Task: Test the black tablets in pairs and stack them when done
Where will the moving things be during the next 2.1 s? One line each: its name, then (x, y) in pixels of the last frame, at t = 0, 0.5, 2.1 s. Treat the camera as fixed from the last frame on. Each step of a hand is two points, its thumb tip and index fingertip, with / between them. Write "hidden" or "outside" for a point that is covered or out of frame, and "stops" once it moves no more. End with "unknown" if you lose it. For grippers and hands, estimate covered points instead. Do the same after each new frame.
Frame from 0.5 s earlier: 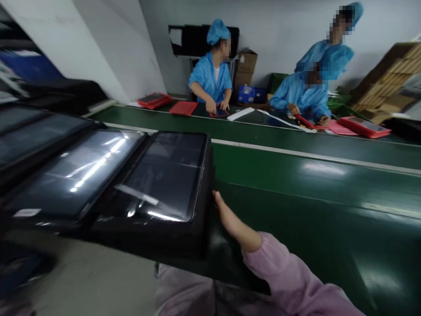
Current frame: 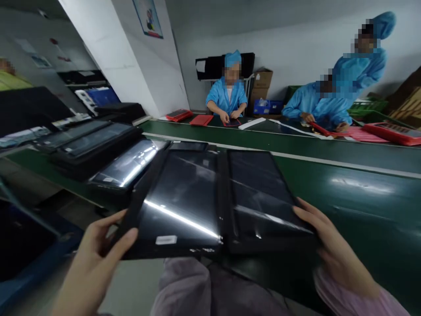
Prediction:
black foam tray: (224, 200) (278, 245) (262, 245)
black tablet: (182, 197) (250, 229) (234, 230)
black tablet: (263, 193) (306, 256) (298, 254)
left hand: (132, 225)/(119, 216) (224, 229)/(228, 222) unknown
right hand: (286, 205)/(275, 199) (332, 275)/(334, 259) (336, 225)/(323, 222)

